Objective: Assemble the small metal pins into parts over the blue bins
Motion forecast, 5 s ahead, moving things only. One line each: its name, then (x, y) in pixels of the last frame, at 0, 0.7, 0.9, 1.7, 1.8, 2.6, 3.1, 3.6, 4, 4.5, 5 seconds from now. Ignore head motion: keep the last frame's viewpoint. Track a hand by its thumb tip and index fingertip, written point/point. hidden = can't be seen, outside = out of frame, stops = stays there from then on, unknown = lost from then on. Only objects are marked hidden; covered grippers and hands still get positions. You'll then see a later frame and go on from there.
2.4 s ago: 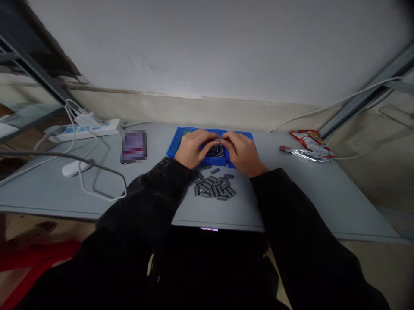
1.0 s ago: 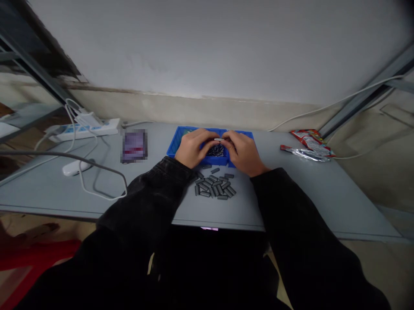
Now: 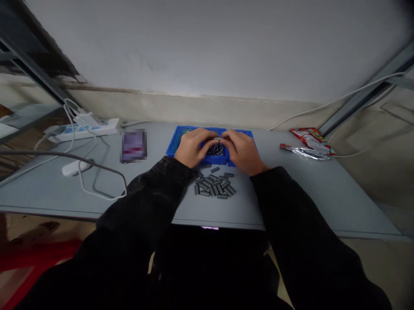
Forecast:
small dark gray casing: (218, 139) (218, 138) (218, 138) (218, 139) (218, 138) (218, 139) (220, 139) (243, 131) (243, 141) hidden hidden
small dark gray casing: (215, 170) (215, 170) (215, 170) (215, 170) (215, 170) (215, 170) (215, 170) (215, 170) (215, 168) (223, 148) (217, 140)
left hand: (218, 141)/(219, 138) (218, 141)/(220, 139) (218, 141)/(220, 139) (218, 141)/(219, 138) (218, 141)/(220, 138) (218, 141)/(219, 138) (218, 141)/(219, 139) (221, 156)/(220, 157) (217, 171)/(211, 171) (225, 155)/(224, 151) (220, 143)/(219, 138)
right hand: (221, 140)/(220, 141) (222, 140)/(222, 144) (222, 140)/(222, 145) (221, 140)/(221, 144) (221, 140)/(221, 144) (222, 140)/(220, 142) (223, 140)/(221, 141) (244, 130)/(245, 131) (242, 136)/(244, 138) (238, 124)/(237, 129) (220, 142)/(220, 141)

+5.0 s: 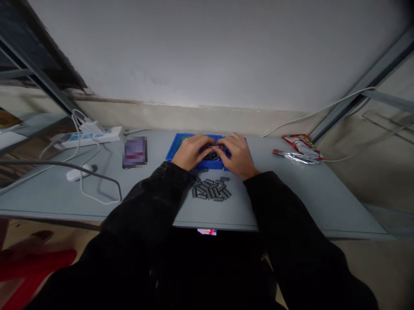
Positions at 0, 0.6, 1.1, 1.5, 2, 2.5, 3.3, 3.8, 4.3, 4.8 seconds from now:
small dark gray casing: (213, 146) (213, 145) (213, 144) (214, 144) (216, 144) (216, 144) (216, 145) (216, 145) (216, 145) (225, 137)
right hand: (215, 148)/(216, 147) (220, 146)/(215, 144) (219, 145)/(217, 144) (220, 145)/(217, 145) (218, 146)/(216, 145) (219, 145)/(217, 145) (219, 146)/(217, 146) (219, 146)/(216, 146) (219, 146)/(216, 144) (227, 139)/(225, 140)

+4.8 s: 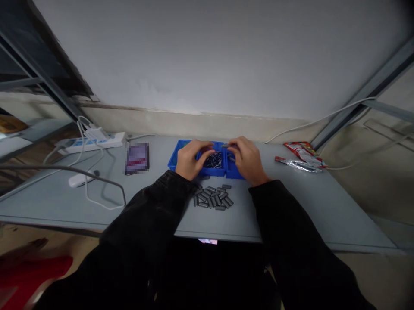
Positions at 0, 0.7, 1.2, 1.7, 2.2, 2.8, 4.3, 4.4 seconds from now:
small dark gray casing: (227, 146) (236, 157) hidden hidden hidden hidden hidden hidden
small dark gray casing: (206, 177) (205, 177) (205, 178) (206, 177) (210, 153) (217, 151) stops
left hand: (214, 152)/(213, 147) (207, 179)/(207, 178) (206, 181)/(206, 178) (208, 181)/(208, 179) (213, 157)/(213, 152) (216, 154)/(217, 149) stops
right hand: (229, 147)/(227, 147) (238, 153)/(238, 155) (227, 156)/(227, 160) (229, 158)/(228, 162) (228, 150)/(219, 147) (221, 155)/(217, 155) (221, 154)/(216, 152) (221, 155)/(217, 151)

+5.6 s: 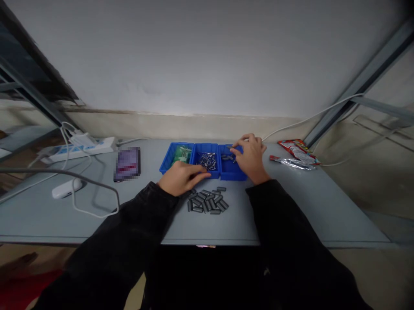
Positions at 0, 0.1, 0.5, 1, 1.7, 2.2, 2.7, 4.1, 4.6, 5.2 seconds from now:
small dark gray casing: (232, 149) (230, 155) (229, 159) hidden hidden hidden hidden hidden hidden hidden
small dark gray casing: hidden hidden hidden (206, 187) (212, 156) stops
left hand: (209, 175)/(207, 175) (209, 184)/(208, 184) (208, 188)/(207, 191) (209, 192)/(207, 192) (214, 163)/(215, 156) (209, 159)/(210, 155) stops
right hand: (232, 146)/(232, 149) (230, 150)/(231, 153) (228, 161)/(229, 160) (226, 148)/(229, 152) (213, 157)/(220, 166) (211, 159)/(210, 157) (213, 157)/(212, 156) (212, 157)/(211, 154) (212, 158)/(211, 156) (213, 156)/(211, 160)

